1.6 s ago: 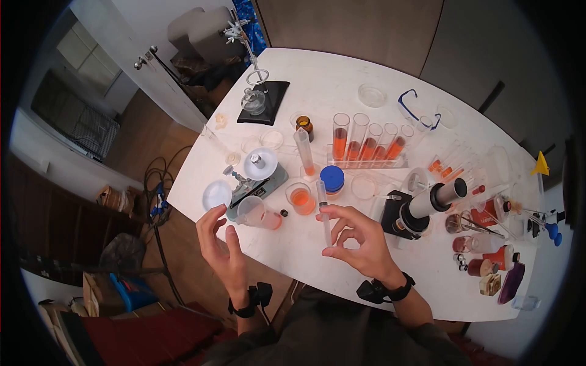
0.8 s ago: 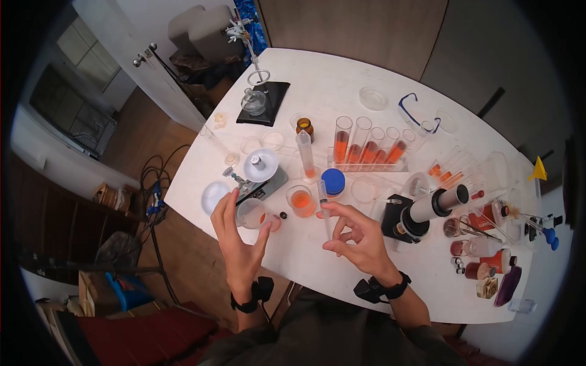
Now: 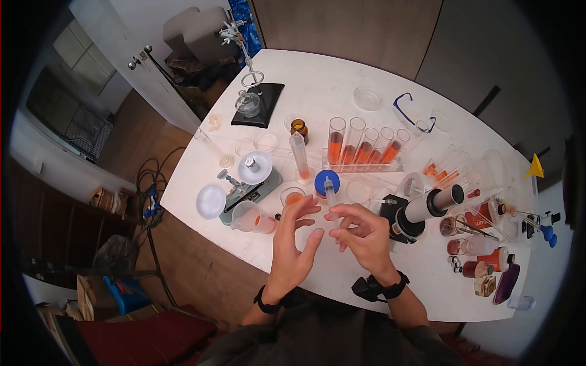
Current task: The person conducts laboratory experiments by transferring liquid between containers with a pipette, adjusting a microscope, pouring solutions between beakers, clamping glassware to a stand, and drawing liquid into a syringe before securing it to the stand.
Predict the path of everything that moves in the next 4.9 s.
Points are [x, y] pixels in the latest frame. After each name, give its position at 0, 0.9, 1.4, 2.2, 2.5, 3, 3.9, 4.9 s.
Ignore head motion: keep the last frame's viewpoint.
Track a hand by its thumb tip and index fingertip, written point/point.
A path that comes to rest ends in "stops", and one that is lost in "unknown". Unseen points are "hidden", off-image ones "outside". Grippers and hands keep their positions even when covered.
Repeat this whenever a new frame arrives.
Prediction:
clear plastic syringe: [331, 199] [317, 209] [327, 211] [334, 212] [341, 211] [323, 227] [317, 226] [318, 225]
small glass beaker of orange liquid: [293, 198] [293, 198] [293, 198] [303, 202] [312, 214] [317, 226] [313, 231] hidden
left hand: [322, 232]/[308, 196] [316, 216]/[326, 207] [316, 218]/[327, 207] [306, 209]/[299, 180] [318, 221]/[306, 188] [327, 239]/[325, 215] [323, 232]/[323, 217] [322, 229]/[325, 219]
right hand: [328, 235]/[328, 209] [326, 229]/[330, 214] [333, 230]/[336, 216] [345, 236]/[354, 217] [351, 233]/[361, 221] [331, 238]/[335, 228] [324, 228]/[326, 221] [320, 226]/[322, 219]

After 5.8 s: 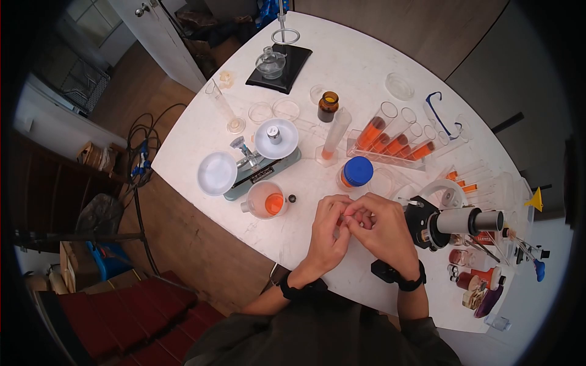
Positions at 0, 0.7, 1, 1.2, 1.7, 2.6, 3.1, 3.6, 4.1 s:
clear plastic syringe: [346, 218] [346, 219] [346, 219] [345, 220] [346, 219] [347, 219] [348, 216] [354, 213] [369, 214]
left hand: [346, 221]/[351, 213] [347, 219]/[352, 209] [348, 219]/[351, 211] [348, 219]/[352, 211] [347, 220]/[353, 212] [346, 222]/[354, 213] [347, 218]/[354, 211] [353, 219]/[357, 204] [356, 227]/[363, 208]
right hand: [350, 222]/[351, 213] [349, 223]/[352, 214] [350, 223]/[353, 213] [350, 223]/[352, 213] [349, 224]/[351, 214] [349, 224]/[352, 213] [352, 218]/[353, 210] [364, 214]/[363, 207] [392, 216]/[390, 207]

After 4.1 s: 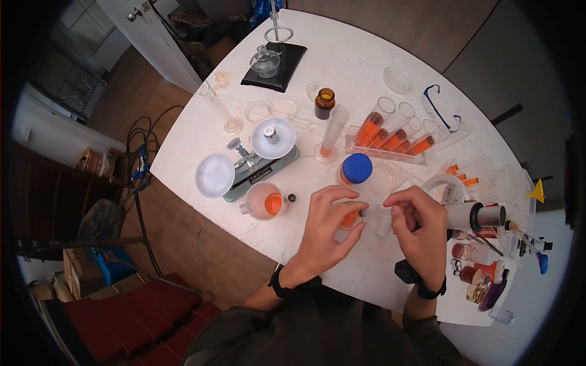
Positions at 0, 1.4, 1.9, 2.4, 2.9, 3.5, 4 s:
clear plastic syringe: [369, 212] [365, 227] [366, 207] [357, 169] [356, 165] [351, 161] [352, 163]
left hand: [357, 225]/[362, 206] [329, 237]/[329, 224] [371, 231]/[373, 199] [348, 182]/[376, 191] [352, 173]/[371, 192] [342, 171]/[367, 189] [348, 167]/[365, 189]
right hand: [393, 213]/[390, 205] [382, 254]/[386, 242] [365, 237]/[369, 224] [361, 201]/[367, 191] [358, 199]/[363, 188] [355, 198]/[360, 185] [355, 199]/[360, 184]

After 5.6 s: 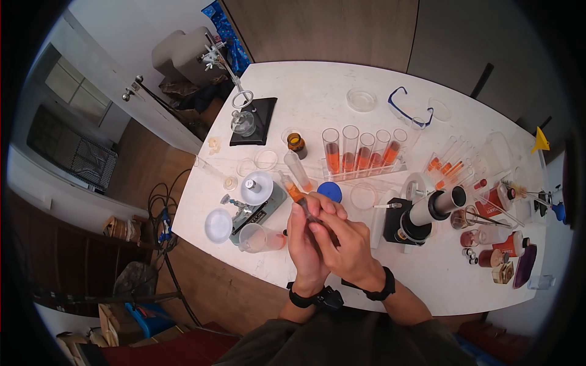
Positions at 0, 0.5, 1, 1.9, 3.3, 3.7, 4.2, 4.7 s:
clear plastic syringe: [300, 199] [300, 200] [289, 196] [298, 195] [301, 202] [327, 193] [355, 205] [312, 159]
left hand: [287, 204]/[313, 215] [288, 206]/[314, 214] [276, 200]/[300, 205] [287, 197]/[308, 212] [283, 205]/[317, 205] [332, 239]/[345, 203] [305, 264]/[318, 243] [226, 253]/[233, 239]
right hand: [312, 228]/[313, 215] [312, 225]/[311, 210] [312, 227]/[312, 216] [310, 232]/[312, 229] [321, 231]/[316, 223] [373, 215]/[367, 204] [402, 200]/[394, 195] [336, 109]/[327, 99]

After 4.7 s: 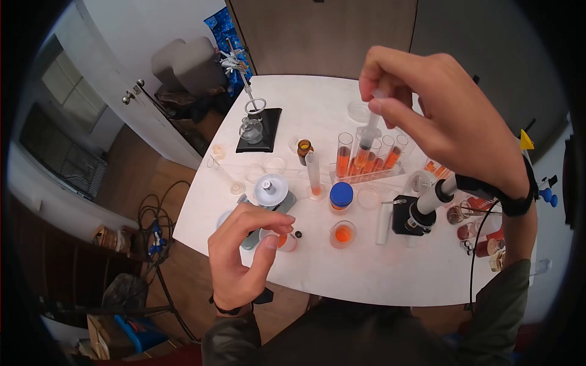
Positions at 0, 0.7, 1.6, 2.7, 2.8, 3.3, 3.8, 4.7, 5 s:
clear plastic syringe: [367, 139] [226, 38] [234, 58] [235, 62] [234, 62] [236, 63] [237, 62] [241, 66] [243, 67]
left hand: [273, 236]/[283, 220] [215, 75]/[213, 70] [229, 74]/[222, 72] [227, 68]/[230, 77] [224, 70]/[227, 77] [228, 73]/[220, 85] [226, 68]/[232, 83] stops
right hand: [386, 103]/[380, 95] [215, 8]/[219, 7] [221, 35]/[223, 35] [223, 41]/[224, 41] [223, 42]/[223, 41] [224, 43]/[223, 43] [223, 42]/[225, 41] [231, 45]/[225, 46] [231, 51]/[228, 50]

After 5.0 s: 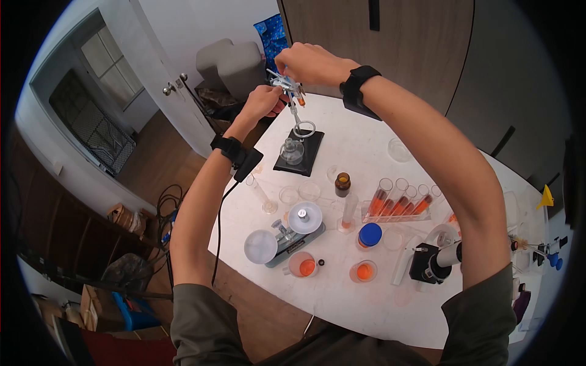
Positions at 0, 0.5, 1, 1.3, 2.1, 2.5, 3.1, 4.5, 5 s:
left hand: [279, 88]/[283, 104] [284, 94]/[274, 99] [282, 89]/[288, 95] [283, 97]/[279, 105] [283, 87]/[290, 98] [284, 87]/[289, 99] [283, 87]/[289, 98] [286, 89]/[282, 94] [284, 92]/[284, 87]
right hand: [288, 73]/[284, 71] [287, 71]/[285, 70] [289, 71]/[285, 70] [289, 71]/[286, 71] [293, 74]/[291, 71] [305, 88]/[313, 79] [300, 97]/[310, 98] [304, 98]/[312, 95] [305, 97]/[309, 91]

